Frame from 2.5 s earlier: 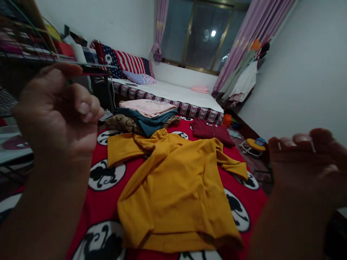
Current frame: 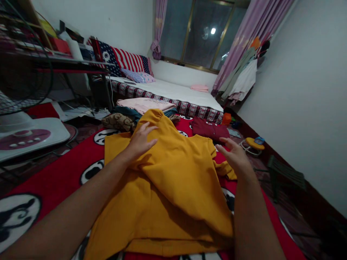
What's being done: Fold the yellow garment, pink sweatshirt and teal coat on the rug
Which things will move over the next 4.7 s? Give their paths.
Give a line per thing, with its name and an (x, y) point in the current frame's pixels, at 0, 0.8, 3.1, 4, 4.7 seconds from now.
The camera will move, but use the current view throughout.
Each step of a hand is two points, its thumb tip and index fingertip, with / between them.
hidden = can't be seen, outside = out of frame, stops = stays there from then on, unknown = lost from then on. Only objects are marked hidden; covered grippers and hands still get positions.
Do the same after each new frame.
yellow long-sleeved garment: (172, 184) (171, 186) (182, 197) (188, 185) (186, 182)
left hand: (157, 139)/(157, 127) (156, 148)/(153, 148) (175, 168)/(180, 164) (186, 159)/(188, 151) (187, 159)/(188, 151)
right hand: (217, 145)/(219, 138) (208, 159)/(205, 160) (241, 181)/(238, 178) (243, 160)/(242, 156) (232, 150)/(232, 146)

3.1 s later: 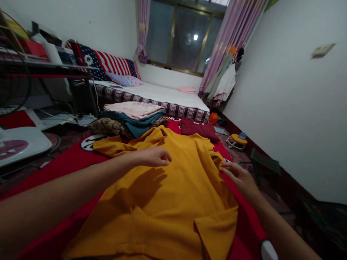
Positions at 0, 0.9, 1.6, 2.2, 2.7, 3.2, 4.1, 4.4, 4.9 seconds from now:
yellow long-sleeved garment: (173, 191) (178, 179) (176, 177) (164, 168) (164, 168) (164, 168) (164, 174) (170, 181) (168, 181)
left hand: (165, 165)/(170, 162) (176, 157)/(177, 149) (177, 157)/(177, 149) (176, 157)/(174, 148) (178, 146)/(174, 139) (153, 153)/(153, 154) (117, 97)/(118, 96) (185, 163)/(195, 152) (164, 154)/(160, 143)
right hand: (223, 170)/(221, 168) (225, 153)/(225, 149) (217, 145)/(217, 142) (184, 150)/(185, 145) (184, 150)/(185, 145) (184, 150)/(185, 145) (198, 143)/(195, 144) (219, 147)/(211, 144) (182, 151)/(186, 143)

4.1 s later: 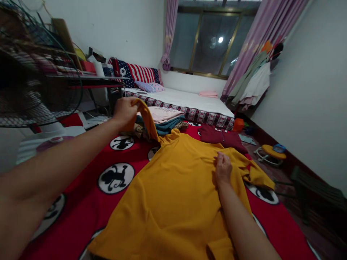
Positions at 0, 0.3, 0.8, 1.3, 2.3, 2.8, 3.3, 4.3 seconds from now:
yellow long-sleeved garment: (182, 189) (187, 194) (185, 194) (183, 191) (209, 202) (209, 192) (207, 186) (203, 197)
left hand: (142, 104)/(142, 103) (204, 176)/(217, 166) (181, 161)/(178, 149) (173, 156)/(172, 147) (203, 199)/(206, 204) (205, 183)/(205, 169) (205, 182)/(200, 160) (205, 181)/(200, 163)
right hand: (220, 153)/(216, 154) (248, 162)/(237, 156) (200, 160)/(206, 152) (207, 155)/(212, 156) (224, 161)/(224, 158) (225, 153)/(221, 156) (207, 148)/(206, 148) (204, 146)/(203, 143)

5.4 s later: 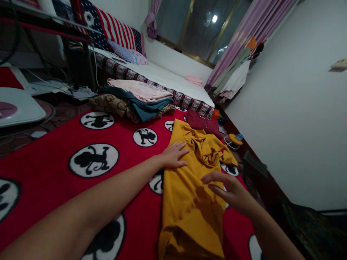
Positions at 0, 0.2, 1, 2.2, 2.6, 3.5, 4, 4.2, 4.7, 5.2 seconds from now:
yellow long-sleeved garment: (194, 181) (194, 181) (194, 175) (189, 172) (194, 177) (193, 177) (195, 173) (195, 173) (191, 172) (190, 169)
left hand: (187, 166)/(189, 151) (187, 167)/(189, 152) (189, 165)/(189, 151) (186, 155)/(183, 146) (185, 156)/(184, 146) (184, 155)/(184, 147) (178, 137)/(180, 138) (183, 143)/(184, 144) (186, 157)/(191, 145) (187, 153)/(189, 150)
right hand: (208, 186)/(204, 186) (194, 186)/(192, 185) (197, 135)/(199, 131) (180, 130)/(179, 126) (200, 136)/(202, 133) (273, 126)/(269, 121) (209, 200)/(203, 195) (202, 163)/(201, 164) (198, 137)/(200, 138) (198, 132)/(199, 131)

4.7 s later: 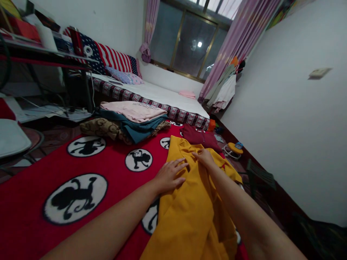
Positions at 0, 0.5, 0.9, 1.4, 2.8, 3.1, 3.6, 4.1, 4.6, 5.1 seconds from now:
yellow long-sleeved garment: (192, 195) (191, 194) (188, 192) (193, 200) (223, 210) (210, 198) (200, 203) (204, 211) (198, 206) (198, 206)
left hand: (184, 179)/(189, 164) (185, 175)/(188, 171) (176, 163)/(179, 158) (172, 167)/(179, 165) unknown
right hand: (196, 153)/(198, 153) (196, 148)/(197, 146) (189, 142)/(188, 140) (192, 155)/(189, 152) (273, 202)/(257, 184) (229, 257)/(213, 257) outside (213, 186)/(207, 187) (204, 200)/(201, 190) (192, 191)/(187, 192)

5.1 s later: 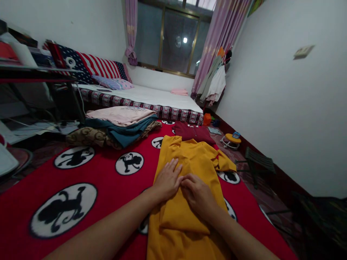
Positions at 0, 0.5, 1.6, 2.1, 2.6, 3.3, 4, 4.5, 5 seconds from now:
yellow long-sleeved garment: (187, 194) (188, 186) (188, 189) (188, 192) (183, 192) (166, 169) (170, 177) (166, 179) (167, 177)
left hand: (183, 177)/(183, 166) (185, 182)/(184, 168) (167, 163)/(162, 151) (169, 166)/(170, 151) (162, 159)/(170, 146) (144, 178)/(150, 178) (127, 208)/(142, 201) (108, 234)/(109, 237) (138, 197)/(144, 183)
right hand: (184, 186)/(179, 188) (181, 142)/(182, 140) (189, 141)/(200, 146) (186, 155)/(190, 141) (179, 145)/(178, 140) (183, 182)/(181, 179) (194, 218)/(194, 220) (198, 240)/(196, 237) (155, 188)/(150, 186)

